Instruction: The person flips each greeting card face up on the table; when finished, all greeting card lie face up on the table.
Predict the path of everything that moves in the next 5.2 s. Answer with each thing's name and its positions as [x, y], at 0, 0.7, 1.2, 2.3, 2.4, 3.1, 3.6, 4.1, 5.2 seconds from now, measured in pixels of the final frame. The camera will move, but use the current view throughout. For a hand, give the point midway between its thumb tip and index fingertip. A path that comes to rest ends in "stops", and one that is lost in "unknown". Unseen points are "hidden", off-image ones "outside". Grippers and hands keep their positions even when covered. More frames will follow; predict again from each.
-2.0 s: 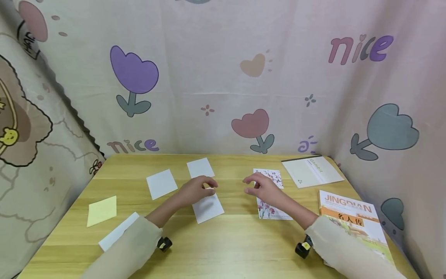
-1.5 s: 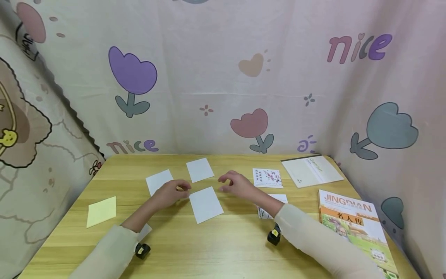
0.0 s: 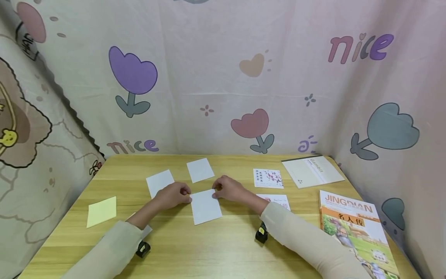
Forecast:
greeting card with red calligraphy: [206, 206] [205, 207] [206, 206] [221, 203] [223, 203] [225, 218] [223, 219] [232, 203] [229, 197]
left hand: [185, 199] [187, 199] [188, 198] [205, 184] [207, 184] [219, 195] [221, 197] [211, 186] [213, 183]
right hand: [207, 195] [208, 194] [209, 193] [230, 188] [232, 189] [230, 204] [232, 207] [243, 193] [243, 187]

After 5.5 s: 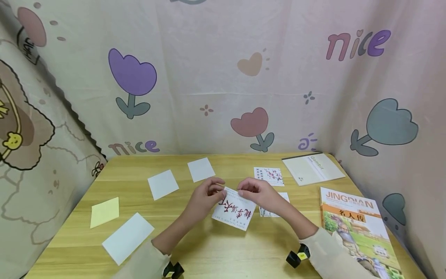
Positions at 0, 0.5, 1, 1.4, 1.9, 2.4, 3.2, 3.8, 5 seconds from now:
greeting card with red calligraphy: [234, 209] [244, 207] [227, 205] [228, 213] [231, 193] [230, 200] [234, 192] [236, 179] [238, 176]
left hand: [221, 190] [227, 195] [218, 187] [222, 190] [217, 188] [218, 190] [215, 184] [220, 170] [222, 169]
right hand: [234, 194] [236, 187] [238, 189] [231, 198] [238, 182] [236, 185] [241, 182] [243, 172] [244, 169]

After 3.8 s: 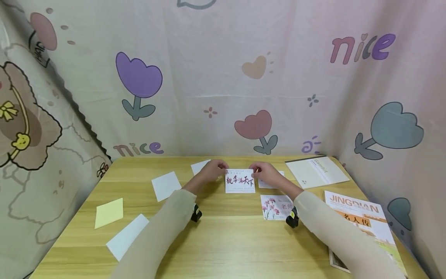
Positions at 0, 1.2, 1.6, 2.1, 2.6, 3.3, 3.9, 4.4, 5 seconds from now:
left hand: [224, 172] [225, 171] [224, 172] [222, 167] [196, 166] [184, 168] [186, 167] stops
right hand: [246, 174] [247, 172] [247, 172] [243, 168] [220, 166] [202, 162] [202, 162] [203, 165] [203, 166]

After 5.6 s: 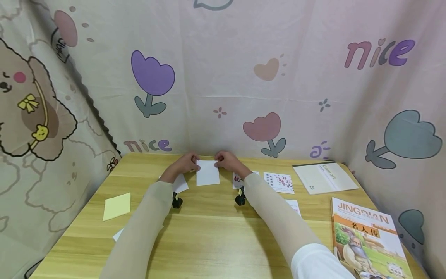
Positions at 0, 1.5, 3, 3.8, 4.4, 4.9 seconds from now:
sunflower greeting card: [208, 173] [227, 186] [236, 201] [245, 182] [241, 190] [244, 187]
left hand: [194, 165] [213, 170] [225, 182] [230, 187] [221, 178] [221, 174]
right hand: [210, 163] [233, 172] [242, 191] [253, 175] stops

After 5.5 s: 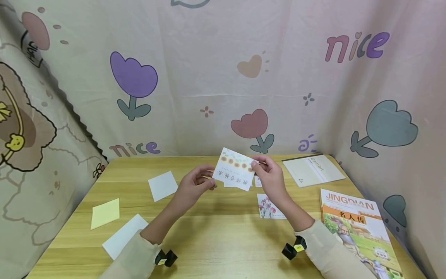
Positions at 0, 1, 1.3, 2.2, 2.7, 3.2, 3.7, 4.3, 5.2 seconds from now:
sunflower greeting card: [235, 169] [216, 202] [218, 204] [226, 183] [230, 195] [238, 204] stops
left hand: [210, 176] [211, 178] [214, 181] [207, 175] [212, 186] [221, 195] stops
right hand: [248, 161] [227, 181] [223, 187] [237, 169] [235, 180] [243, 194] stops

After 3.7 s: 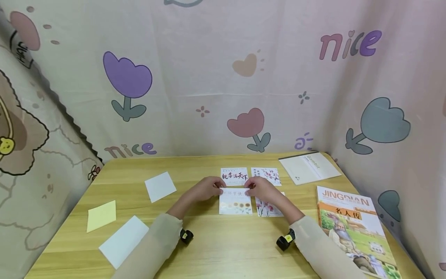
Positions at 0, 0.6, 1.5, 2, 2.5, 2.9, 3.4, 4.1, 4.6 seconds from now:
left hand: [220, 192] [220, 194] [220, 196] [217, 189] [194, 185] [161, 186] [139, 185] stops
right hand: [241, 193] [241, 193] [242, 195] [246, 185] [240, 173] [202, 176] [168, 175] [160, 173] [158, 175]

